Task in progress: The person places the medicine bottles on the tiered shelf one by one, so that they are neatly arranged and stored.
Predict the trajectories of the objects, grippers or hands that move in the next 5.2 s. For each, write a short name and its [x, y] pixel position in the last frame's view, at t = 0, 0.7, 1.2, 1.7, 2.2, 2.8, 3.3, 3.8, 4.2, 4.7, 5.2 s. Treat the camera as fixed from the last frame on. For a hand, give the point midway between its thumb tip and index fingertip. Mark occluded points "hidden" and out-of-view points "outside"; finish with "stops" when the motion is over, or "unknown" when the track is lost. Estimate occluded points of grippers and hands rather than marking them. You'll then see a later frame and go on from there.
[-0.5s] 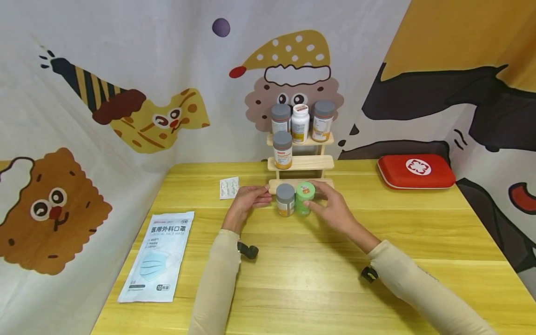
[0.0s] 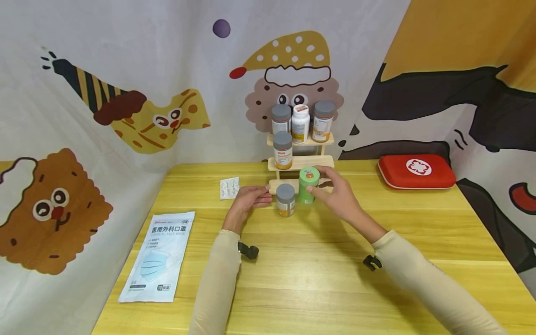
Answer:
green medicine bottle: [308, 184] [308, 158] [305, 150] stops
right hand: [311, 177] [312, 150] [309, 142] [307, 140] [308, 141] [311, 151] [306, 170] [297, 185] [290, 191] stops

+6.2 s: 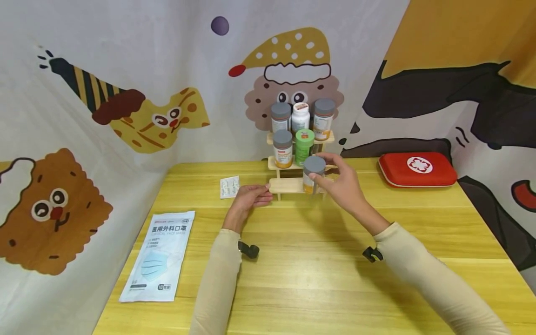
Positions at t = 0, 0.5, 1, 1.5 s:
gray-capped bottle with orange and white label: [313, 174] [323, 157] [325, 148] [323, 147]
right hand: [315, 164] [328, 145] [329, 136] [327, 134]

